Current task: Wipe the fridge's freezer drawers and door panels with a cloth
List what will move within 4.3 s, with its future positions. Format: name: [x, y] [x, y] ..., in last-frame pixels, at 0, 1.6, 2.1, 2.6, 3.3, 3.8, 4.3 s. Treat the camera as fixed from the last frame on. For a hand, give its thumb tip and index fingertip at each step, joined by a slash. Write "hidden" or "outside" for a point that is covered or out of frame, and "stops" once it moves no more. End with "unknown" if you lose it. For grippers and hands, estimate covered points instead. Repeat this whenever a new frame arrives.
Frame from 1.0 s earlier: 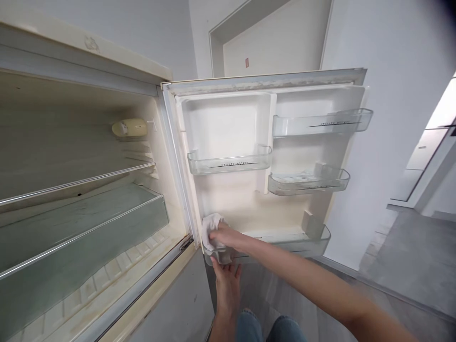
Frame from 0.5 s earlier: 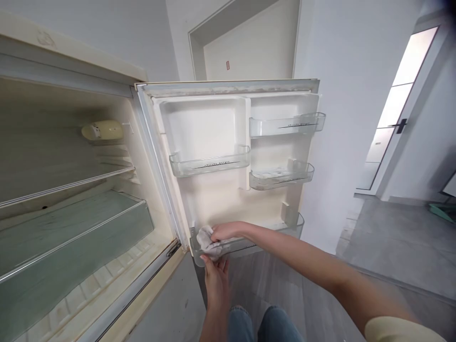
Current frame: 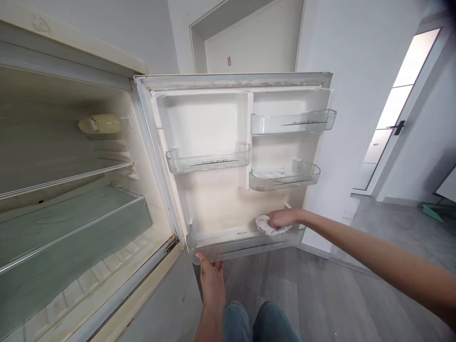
white cloth: [269, 225] [230, 234] [201, 244] [211, 244] [285, 226] [351, 224] [295, 227]
white fridge door with clear shelves: [239, 166] [241, 161] [241, 159] [237, 157] [233, 160] [238, 158] hidden
left hand: [199, 253]/[208, 245] [202, 251]/[210, 242] [195, 264]/[202, 254] [191, 262]/[199, 249] [195, 257]/[204, 246] [191, 255]/[191, 243] unknown
right hand: [277, 228]/[275, 228] [236, 234]/[233, 235] [192, 268]/[187, 258] [208, 263]/[200, 254] [289, 235]/[284, 230] [351, 229]/[351, 223] [301, 227]/[301, 223]

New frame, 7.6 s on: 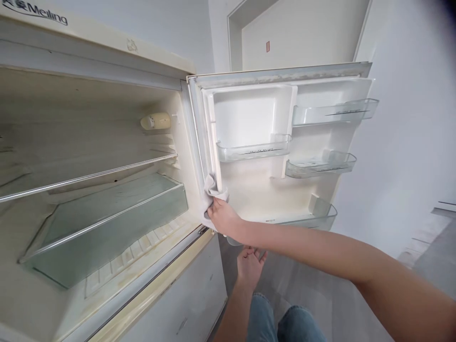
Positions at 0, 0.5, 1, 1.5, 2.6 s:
white cloth: [212, 195] [226, 275] [378, 200] [383, 86] [338, 232]
white fridge door with clear shelves: [278, 154] [269, 157] [269, 157] [261, 157] [279, 150]
left hand: [253, 250]/[253, 243] [262, 278]/[267, 273] [238, 246]/[247, 240] [234, 243]/[242, 233] [215, 307]/[217, 298]
right hand: [214, 219]/[210, 218] [233, 261]/[241, 258] [397, 204]/[396, 196] [384, 93]/[379, 93] [331, 234]/[331, 228]

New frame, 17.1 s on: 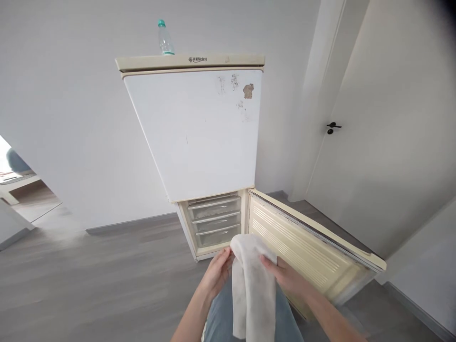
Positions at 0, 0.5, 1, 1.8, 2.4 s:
white cloth: [253, 285] [260, 265] [268, 280] [265, 291] [269, 276]
left hand: [230, 246]/[237, 247] [230, 246]/[233, 251] [250, 271]/[246, 271] [236, 264]/[242, 263] [247, 283]/[245, 274]
right hand: [263, 253]/[255, 255] [265, 245]/[259, 251] [265, 247]/[273, 263] [267, 249]/[260, 250] [275, 263]/[278, 274]

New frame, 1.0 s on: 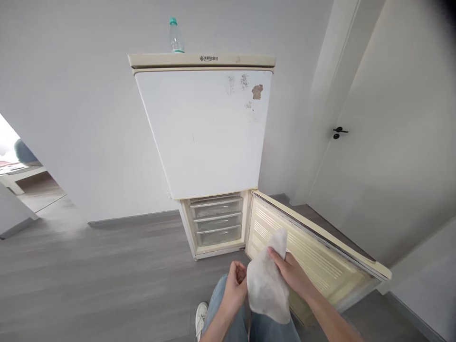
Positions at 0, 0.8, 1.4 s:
white cloth: [269, 280] [267, 291] [271, 276]
left hand: [252, 271]/[248, 271] [237, 263]/[244, 263] [249, 282]/[247, 274]
right hand: [267, 247]/[275, 265] [270, 250]/[262, 251] [278, 264]/[280, 275]

